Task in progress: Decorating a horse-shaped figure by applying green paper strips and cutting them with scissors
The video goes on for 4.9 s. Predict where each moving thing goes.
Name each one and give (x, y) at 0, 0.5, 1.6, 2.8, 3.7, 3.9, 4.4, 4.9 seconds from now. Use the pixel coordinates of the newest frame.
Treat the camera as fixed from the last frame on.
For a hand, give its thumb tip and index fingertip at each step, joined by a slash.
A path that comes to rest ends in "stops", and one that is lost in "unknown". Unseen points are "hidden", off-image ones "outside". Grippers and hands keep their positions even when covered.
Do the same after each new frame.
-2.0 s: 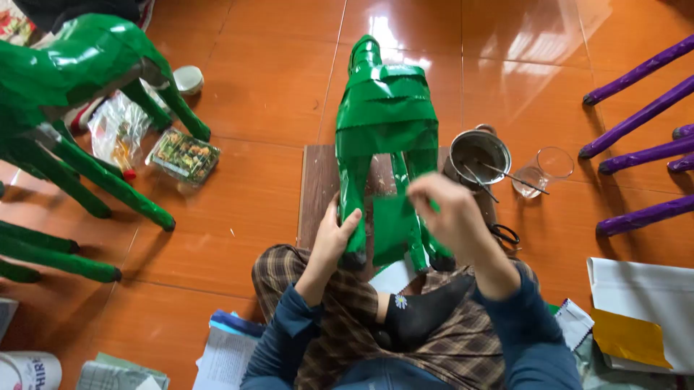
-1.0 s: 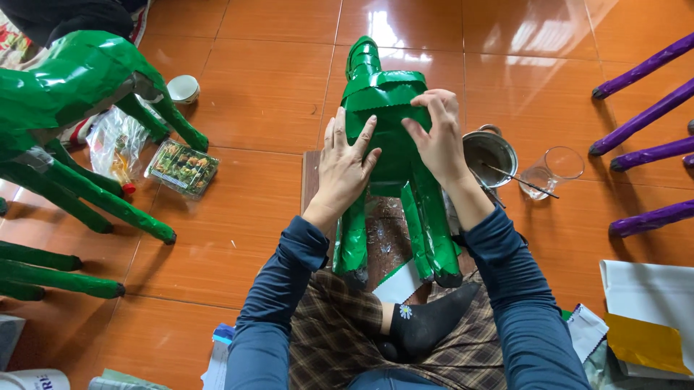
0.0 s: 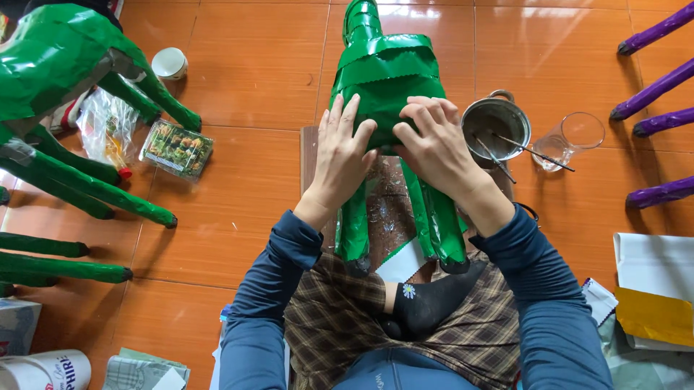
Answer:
green paper horse figure: (388, 97) (388, 99) (384, 99) (353, 87) (350, 82) (347, 85) (346, 87) (344, 91)
green paper strip: (386, 114) (386, 117) (386, 114) (327, 94) (322, 94) (323, 98) (322, 103) (322, 107)
left hand: (372, 152)/(372, 126) (369, 152)/(366, 137) (379, 138)/(369, 150) (328, 195)/(347, 188) (328, 204)/(346, 199) (326, 205)/(347, 200) (331, 209)/(354, 207) (323, 209)/(345, 204)
right hand: (394, 141)/(398, 130) (400, 142)/(403, 136) (450, 133)/(452, 134) (355, 113)/(354, 107) (347, 113)/(346, 109) (358, 116)/(354, 117) (348, 124)/(343, 113) (346, 117)/(344, 108)

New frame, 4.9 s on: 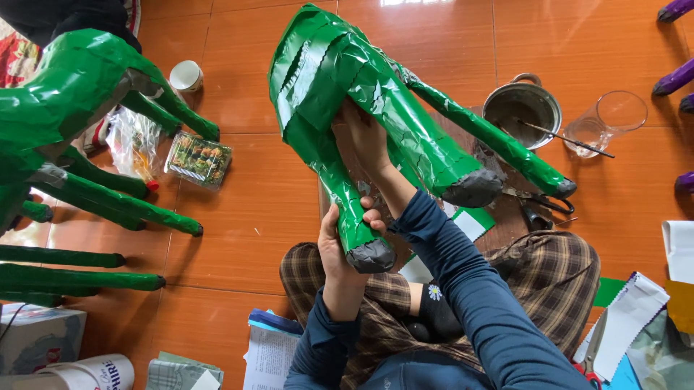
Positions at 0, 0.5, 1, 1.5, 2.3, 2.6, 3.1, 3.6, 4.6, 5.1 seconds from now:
green paper horse figure: (343, 76) (340, 80) (340, 80) (337, 80) (325, 89) (324, 94) (321, 99) (299, 120) (322, 149) (368, 171)
green paper strip: (322, 95) (320, 99) (319, 98) (316, 104) (292, 124) (272, 133) (267, 137) (304, 164) (378, 218) (378, 218)
left hand: (332, 203)/(355, 196) (330, 207)/(353, 200) (332, 209)/(356, 203) (334, 215)/(357, 207) (306, 215)/(332, 207) (289, 214)/(314, 209) (284, 223)/(309, 216) (301, 232)/(332, 203) (348, 238)/(315, 220) (386, 300)/(366, 284)
right hand: (348, 103)/(346, 94) (338, 121)/(340, 121) (332, 130)/(333, 122) (354, 118)/(344, 125) (317, 133)/(323, 119) (316, 143)/(320, 125) (328, 165)/(320, 148) (312, 273)/(319, 246) (427, 253)/(409, 204) (442, 274)/(429, 256)

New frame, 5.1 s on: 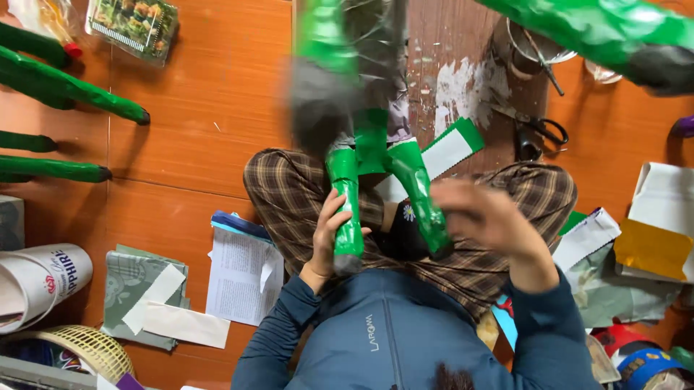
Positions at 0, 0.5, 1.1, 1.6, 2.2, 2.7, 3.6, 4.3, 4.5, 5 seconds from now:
green paper horse figure: (367, 70) (373, 71) (375, 78) stops
left hand: (368, 227)/(349, 212) (328, 198)/(342, 201) (345, 157)/(357, 147) (345, 155)/(355, 154) (349, 154)/(356, 154) (366, 158)/(352, 156) (363, 153)/(354, 154) (364, 153)/(355, 155) (363, 152)/(353, 151) (374, 128)/(362, 112)
right hand: (443, 224)/(432, 202) (410, 144)/(396, 148) (408, 146)/(395, 150) (392, 145)/(396, 139) (396, 146)/(394, 137) (391, 142)/(393, 133) (389, 139)/(391, 92) (397, 127)/(394, 84) stops

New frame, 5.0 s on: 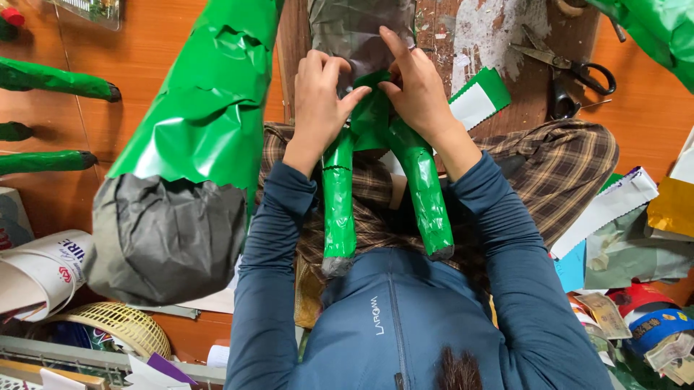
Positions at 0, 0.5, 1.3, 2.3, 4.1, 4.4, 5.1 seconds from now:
green paper horse figure: (361, 32) (362, 31) (364, 34) (367, 39) (385, 31) (416, 16) outside
green paper strip: (371, 110) (373, 110) (375, 113) (380, 103) (449, 136) (449, 136) hidden
left hand: (363, 91)/(348, 72) (356, 79)/(341, 78) (354, 93)/(349, 84) (353, 110)/(351, 98) (297, 126)/(310, 104) outside outside
right hand: (388, 88)/(383, 30) (390, 87)/(395, 26) (392, 99)/(385, 88) (384, 131)/(360, 126) (505, 86)/(491, 74) outside outside

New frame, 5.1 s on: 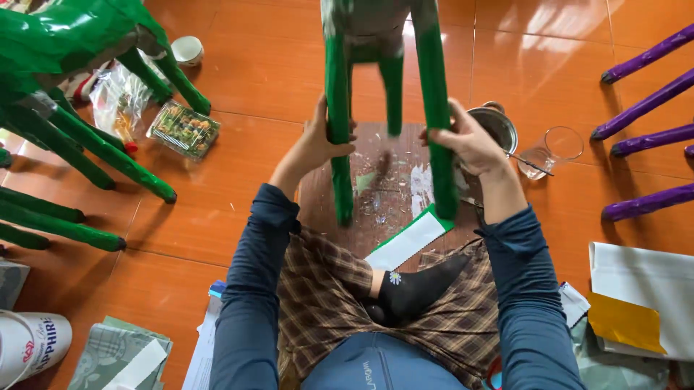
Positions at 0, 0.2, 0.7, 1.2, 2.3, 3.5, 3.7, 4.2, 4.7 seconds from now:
green paper horse figure: (380, 24) (382, 20) (385, 7) outside (370, 17) outside outside outside (381, 34)
left hand: (356, 148)/(329, 86) (352, 146)/(331, 100) (353, 149)/(345, 108) (347, 146)/(337, 110) (362, 157)/(355, 129) (358, 158)/(354, 135) (368, 166)/(357, 134) (348, 158)/(328, 133) (327, 178)/(308, 144)
right hand: (426, 132)/(430, 95) (416, 148)/(425, 119) (422, 150)/(431, 126) (410, 163)/(404, 154) (442, 93)/(452, 86) (347, 91)/(379, 74) (361, 151)/(366, 144) (408, 165)/(441, 126) (417, 191)/(436, 160)

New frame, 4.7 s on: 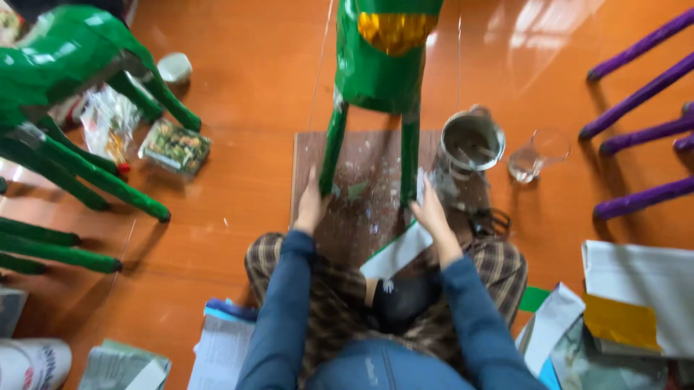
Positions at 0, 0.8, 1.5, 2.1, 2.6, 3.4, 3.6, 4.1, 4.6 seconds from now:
left hand: (330, 195)/(313, 165) (364, 150)/(368, 146) outside outside outside outside outside (349, 22)/outside outside
right hand: (410, 203)/(424, 175) (399, 212)/(399, 205) stops

